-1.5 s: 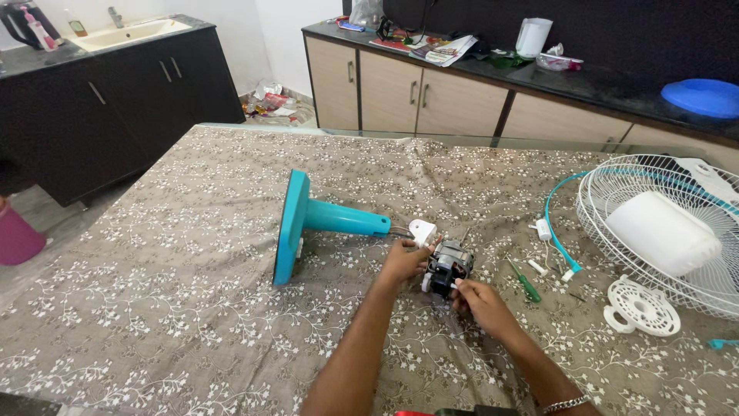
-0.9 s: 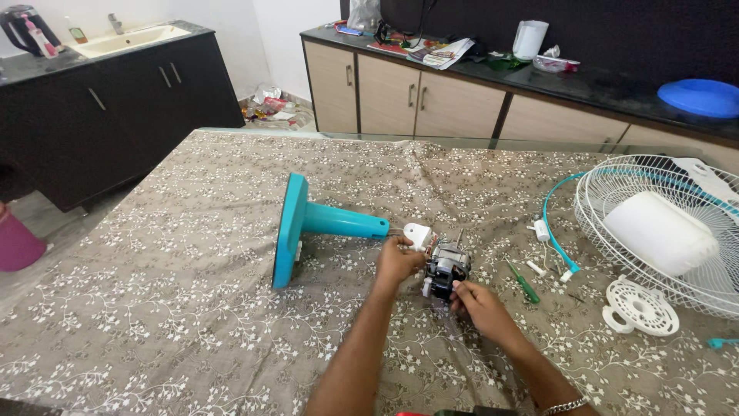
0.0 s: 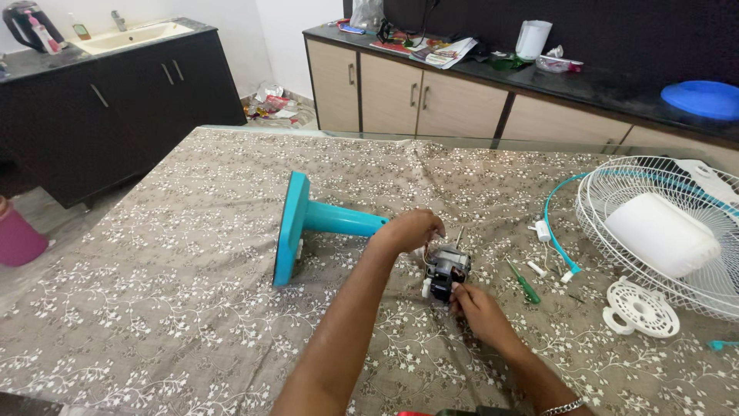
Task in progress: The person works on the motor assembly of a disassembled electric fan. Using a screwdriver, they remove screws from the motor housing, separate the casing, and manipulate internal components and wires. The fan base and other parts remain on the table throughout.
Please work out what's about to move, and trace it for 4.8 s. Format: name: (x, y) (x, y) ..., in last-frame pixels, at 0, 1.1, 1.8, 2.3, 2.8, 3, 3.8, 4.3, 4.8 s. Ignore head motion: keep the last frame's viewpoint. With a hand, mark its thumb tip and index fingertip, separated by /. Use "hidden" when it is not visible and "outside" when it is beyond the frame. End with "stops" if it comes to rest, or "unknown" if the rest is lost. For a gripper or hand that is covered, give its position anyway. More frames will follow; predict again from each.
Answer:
left hand: (434, 234)/(441, 232) (403, 235)/(391, 240) (401, 230)/(397, 231) (399, 236)/(396, 231) (397, 239)/(392, 230) (399, 242)/(394, 235) (409, 253)/(405, 236) stops
right hand: (456, 286)/(453, 303) (462, 293)/(462, 288) (460, 286)/(467, 310) (462, 284)/(458, 298) (458, 290)/(460, 300) (463, 290)/(462, 298) (432, 303)/(442, 268) (423, 288)/(424, 270) (438, 244)/(440, 245)

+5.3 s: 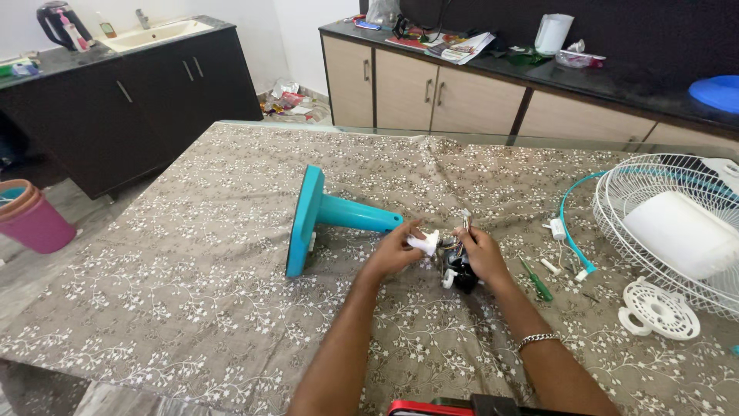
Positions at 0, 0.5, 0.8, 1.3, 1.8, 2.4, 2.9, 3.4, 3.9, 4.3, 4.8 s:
teal fan base with stand: (327, 211) (327, 211) (327, 211) (329, 212) (326, 217) (326, 217) (318, 225) stops
black and silver fan motor: (460, 265) (460, 266) (463, 266) (464, 265) (465, 266) (467, 272) (464, 280) (464, 284) (464, 284) (458, 268) (460, 266)
white plastic neck bracket: (425, 243) (427, 243) (428, 245) (426, 250) (428, 247) (427, 258) (420, 284) stops
left hand: (421, 252)/(421, 237) (431, 239)/(425, 235) (423, 236)/(419, 237) (371, 218)/(355, 222) (374, 228)/(364, 224) (382, 226)/(373, 222) (380, 234)/(367, 231) (374, 232)/(358, 226) stops
right hand: (461, 230)/(455, 235) (460, 237)/(462, 241) (456, 240)/(462, 241) (449, 256)/(464, 238) (454, 253)/(469, 241) (458, 261)/(467, 241) (447, 268)/(450, 242) (411, 250)/(409, 237) (435, 285)/(424, 276) (437, 312)/(429, 306) (438, 299)/(428, 281)

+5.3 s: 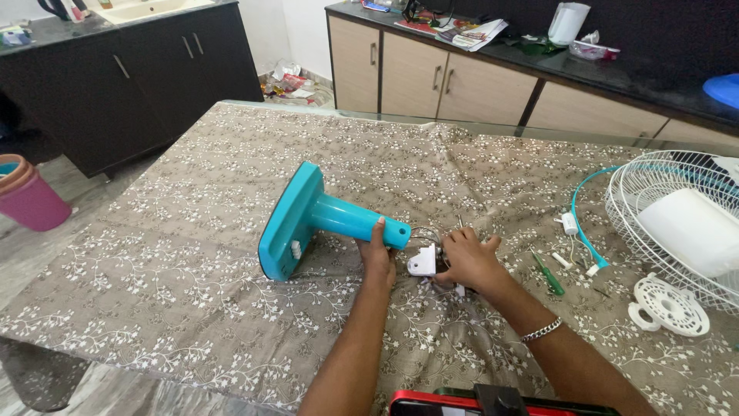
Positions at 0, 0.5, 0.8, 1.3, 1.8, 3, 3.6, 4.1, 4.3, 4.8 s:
teal fan base with stand: (319, 214) (323, 214) (324, 214) (326, 216) (330, 214) (328, 215) (317, 227) (327, 215) (325, 216) (332, 221)
black and silver fan motor: (458, 267) (466, 265) (472, 275) (472, 275) (472, 275) (482, 274) (478, 278) (472, 273) (469, 273) (465, 277)
left hand: (381, 222)/(365, 220) (387, 223)/(370, 216) (389, 224)/(371, 215) (389, 224)/(370, 217) (391, 225)/(371, 219) (382, 223)/(374, 216) (377, 215)/(354, 230) (375, 219)/(350, 220) (371, 220)/(355, 219) (376, 229)/(379, 224)
right hand: (439, 286)/(446, 244) (451, 264)/(457, 238) (439, 239)/(458, 220) (426, 245)/(423, 238) (424, 236)/(426, 233) (440, 244)/(442, 228) (434, 256)/(431, 232) (434, 248)/(433, 232) (435, 244)/(434, 234) (428, 245)/(421, 241)

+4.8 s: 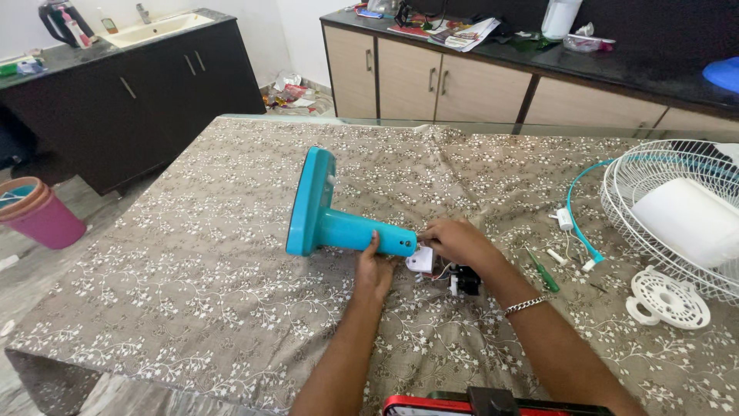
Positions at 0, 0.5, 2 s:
white plastic neck bracket: (420, 260) (424, 266) (441, 253)
left hand: (374, 232)/(378, 227) (377, 236)/(387, 234) (410, 239)/(413, 223)
right hand: (427, 246)/(420, 242) (428, 245)/(434, 226) (447, 266)/(460, 233)

